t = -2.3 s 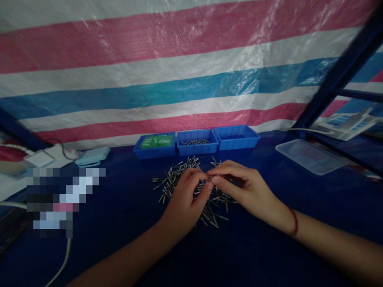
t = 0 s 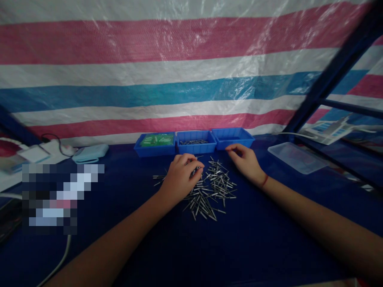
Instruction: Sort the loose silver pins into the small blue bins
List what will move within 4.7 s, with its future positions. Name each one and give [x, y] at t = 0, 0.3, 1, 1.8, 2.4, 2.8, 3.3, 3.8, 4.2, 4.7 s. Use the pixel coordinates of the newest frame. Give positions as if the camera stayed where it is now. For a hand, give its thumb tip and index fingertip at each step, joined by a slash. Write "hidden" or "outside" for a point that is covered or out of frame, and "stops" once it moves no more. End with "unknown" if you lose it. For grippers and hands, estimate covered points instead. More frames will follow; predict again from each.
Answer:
silver pin: hidden hidden [210, 163] [207, 173] [207, 172] [205, 171] [200, 132] hidden hidden hidden
left hand: [201, 169]/[204, 168] [212, 165]/[212, 166] [205, 165]/[206, 166] [205, 176]/[206, 176] [205, 174]/[205, 172] [203, 174]/[202, 175] [198, 171]/[199, 164] [196, 175]/[199, 172] [203, 168]/[204, 168] [206, 172]/[205, 173]
right hand: [229, 153]/[225, 152] [229, 151]/[224, 151] [218, 164]/[214, 161] [210, 175]/[209, 173] [209, 177]/[206, 176] [211, 176]/[205, 176] [206, 134]/[203, 136] [214, 136]/[212, 139] [222, 147]/[220, 149] [219, 151]/[216, 154]

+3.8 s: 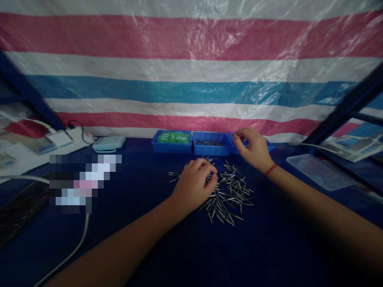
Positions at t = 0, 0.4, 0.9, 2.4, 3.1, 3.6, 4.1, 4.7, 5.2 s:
left hand: [214, 176]/[218, 174] [219, 170]/[220, 170] [222, 174]/[220, 175] [225, 168]/[225, 166] [222, 167]/[223, 165] [217, 166]/[219, 166] [218, 167]/[215, 164] [207, 172]/[206, 173] [220, 175]/[218, 175]
right hand: [235, 139]/[232, 141] [240, 150]/[237, 153] [236, 155]/[233, 157] [227, 172]/[220, 173] [227, 169]/[222, 168] [227, 172]/[224, 166] [228, 165]/[228, 173] [226, 140]/[224, 144] [241, 158]/[237, 162]

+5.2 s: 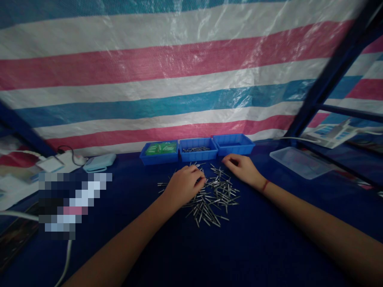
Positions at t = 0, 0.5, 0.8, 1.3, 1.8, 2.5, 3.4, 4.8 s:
left hand: [205, 179]/[204, 180] [207, 183]/[206, 184] [205, 177]/[206, 178] [209, 180]/[210, 180] [208, 178]/[208, 175] [211, 180]/[212, 176] [194, 174]/[196, 171] [207, 183]/[209, 182]
right hand: [224, 160]/[222, 164] [224, 162]/[221, 166] [216, 170]/[213, 171] [212, 177]/[209, 177] [212, 177]/[210, 176] [213, 180]/[211, 178] [211, 148]/[213, 151] [208, 181]/[207, 181]

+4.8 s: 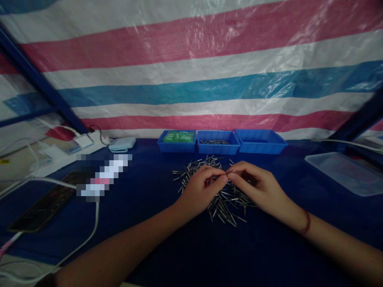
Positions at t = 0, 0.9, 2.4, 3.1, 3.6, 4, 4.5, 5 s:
silver pin: [227, 174] [223, 184] [220, 131] hidden hidden hidden hidden hidden
left hand: [226, 178]/[228, 178] [224, 187]/[224, 189] [204, 170]/[204, 160] [212, 184]/[219, 184] [230, 184]/[235, 184] [237, 183]/[236, 182] [235, 184]/[234, 185] [224, 179]/[223, 182]
right hand: [229, 177]/[227, 176] [226, 186]/[228, 188] [225, 136]/[222, 134] [244, 162]/[241, 158] [244, 166]/[240, 162] [246, 166]/[241, 161] [243, 168]/[238, 163] [239, 186]/[234, 186]

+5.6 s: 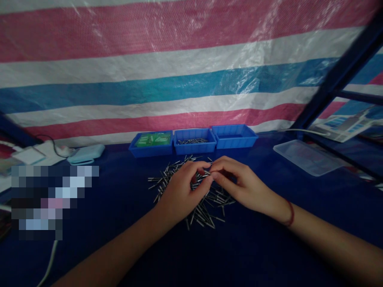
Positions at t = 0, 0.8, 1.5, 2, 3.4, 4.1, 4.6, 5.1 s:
left hand: [210, 179]/[212, 171] [205, 173]/[209, 168] [203, 172]/[210, 172] [205, 171]/[206, 180] [212, 194]/[215, 196] [215, 195]/[216, 193] [218, 194]/[217, 195] [202, 183]/[203, 183]
right hand: [213, 174]/[210, 178] [213, 176]/[212, 173] [214, 181]/[214, 179] [215, 183]/[215, 186] [229, 155]/[227, 159] [225, 161]/[223, 165] [223, 164]/[221, 168] [218, 175]/[215, 177]

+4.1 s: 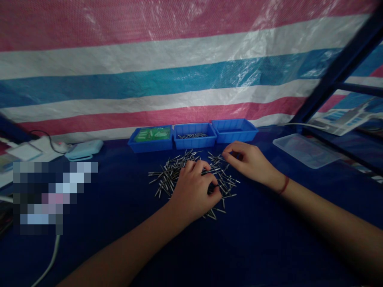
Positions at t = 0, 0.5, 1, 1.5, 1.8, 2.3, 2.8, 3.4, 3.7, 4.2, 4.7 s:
silver pin: hidden hidden [208, 177] [213, 168] [214, 166] [211, 167] [212, 165] [212, 165] [208, 152] hidden hidden
left hand: [216, 188]/[216, 186] [219, 187]/[217, 188] [202, 177]/[203, 177] [208, 170]/[209, 170] [211, 171]/[212, 171] [210, 170]/[211, 169] [207, 168]/[210, 165] [208, 169]/[209, 168] [200, 163]/[201, 160] [197, 167]/[200, 164] [213, 183]/[219, 182]
right hand: [225, 155]/[224, 159] [223, 157]/[222, 161] [219, 169]/[215, 170] [214, 173]/[214, 173] [216, 171]/[214, 167] [214, 169]/[211, 167] [212, 170]/[212, 166] [213, 168]/[211, 169] [212, 149]/[211, 155] [213, 131]/[213, 134] [224, 149]/[221, 148]

